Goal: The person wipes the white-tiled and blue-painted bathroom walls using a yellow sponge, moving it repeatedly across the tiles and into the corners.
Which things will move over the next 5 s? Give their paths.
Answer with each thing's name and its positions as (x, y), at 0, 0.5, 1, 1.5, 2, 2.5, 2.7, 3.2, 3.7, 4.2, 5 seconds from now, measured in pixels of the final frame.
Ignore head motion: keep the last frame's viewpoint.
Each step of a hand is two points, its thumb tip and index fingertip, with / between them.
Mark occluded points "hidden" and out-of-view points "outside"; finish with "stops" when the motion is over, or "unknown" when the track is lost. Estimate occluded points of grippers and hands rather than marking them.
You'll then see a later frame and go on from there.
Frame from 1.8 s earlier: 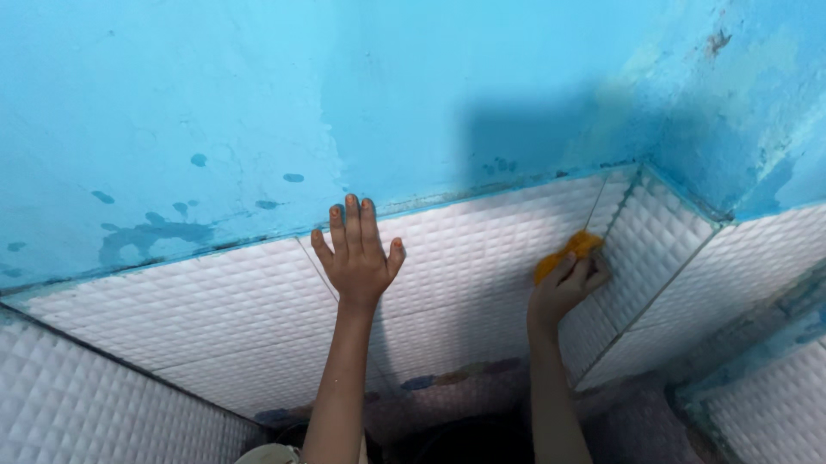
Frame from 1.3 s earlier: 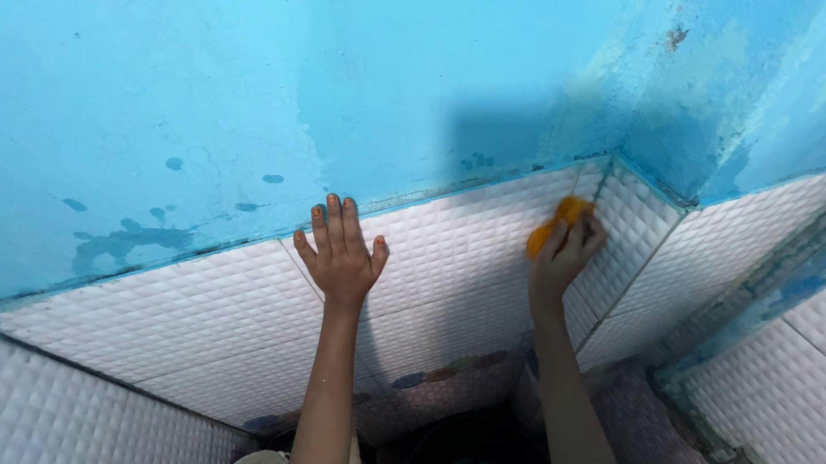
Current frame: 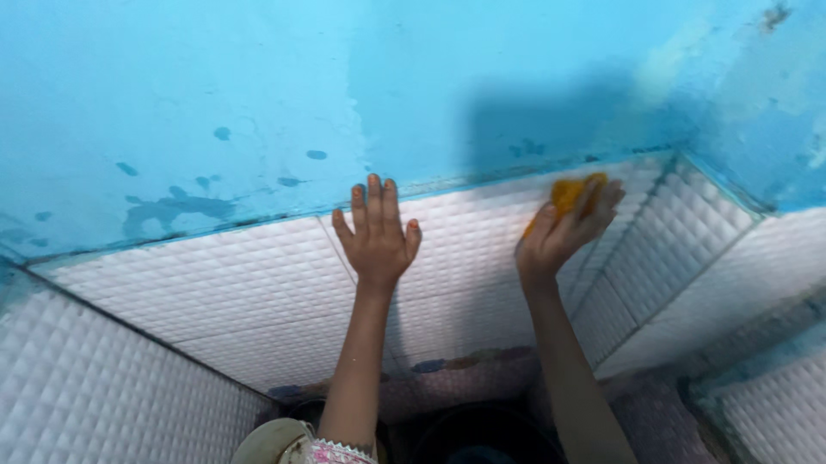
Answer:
yellow sponge: (569, 201) (510, 254) (458, 238) (430, 238) (572, 198) (467, 214) (419, 219) (302, 310) (233, 287) (256, 305) outside
left hand: (411, 214)/(387, 182) (405, 216)/(389, 183) (404, 215)/(387, 182) (411, 214)/(389, 179) (412, 215)/(396, 182) (418, 217)/(402, 186) (386, 270)/(373, 244) (324, 365)/(291, 341) (332, 407)/(304, 386) outside outside
right hand: (550, 205)/(590, 183) (490, 260)/(531, 243) (441, 253)/(453, 224) (411, 254)/(424, 220) (559, 201)/(600, 179) (454, 219)/(484, 188) (404, 230)/(422, 195) (291, 321)/(264, 306) (220, 300)/(186, 284) (251, 307)/(225, 297) outside

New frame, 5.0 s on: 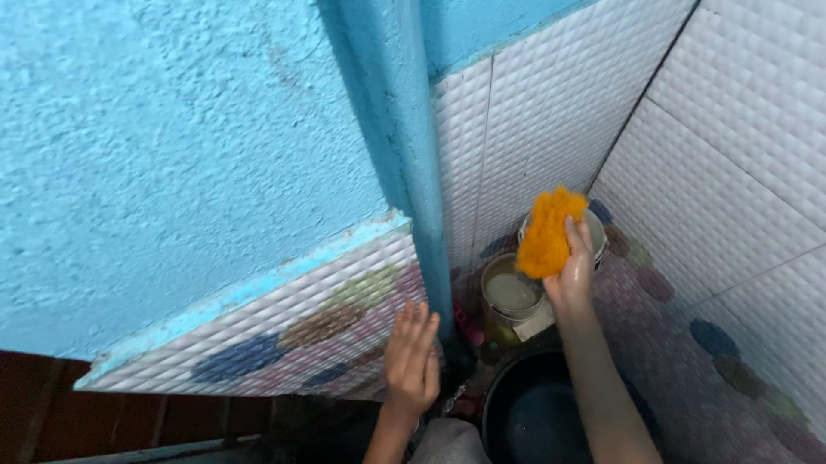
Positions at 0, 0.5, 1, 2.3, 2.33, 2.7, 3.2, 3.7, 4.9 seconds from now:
yellow sponge: (550, 232) (521, 267) (521, 120) (534, 67) (567, 49) (507, 108) (586, 165) (705, 327) outside
left hand: (425, 344)/(432, 314) (430, 352)/(442, 323) (482, 296)/(471, 264) (499, 237)/(480, 202) (498, 235)/(479, 203) (500, 242)/(481, 208) (537, 232)/(521, 198) (643, 312)/(639, 277) outside
right hand: (571, 219)/(566, 199) (544, 256)/(533, 245) (519, 114)/(551, 89) (527, 74)/(549, 33) (550, 63)/(575, 30) (505, 116)/(533, 83) (617, 157)/(598, 138) (775, 337)/(725, 290) outside

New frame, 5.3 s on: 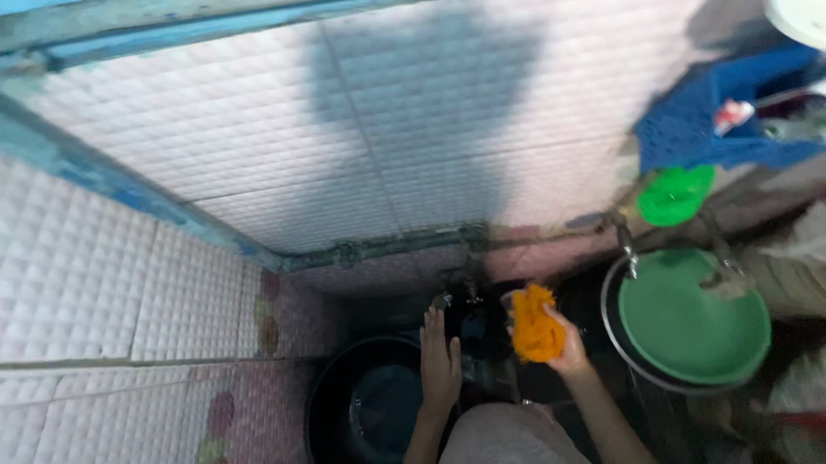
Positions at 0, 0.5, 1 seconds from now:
yellow sponge: (536, 324) (505, 300) (395, 157)
left hand: (454, 335)/(438, 309) (436, 351)/(420, 327) (424, 379)/(407, 367)
right hand: (548, 306)/(525, 297) (505, 290)/(509, 269) (382, 179)/(357, 164)

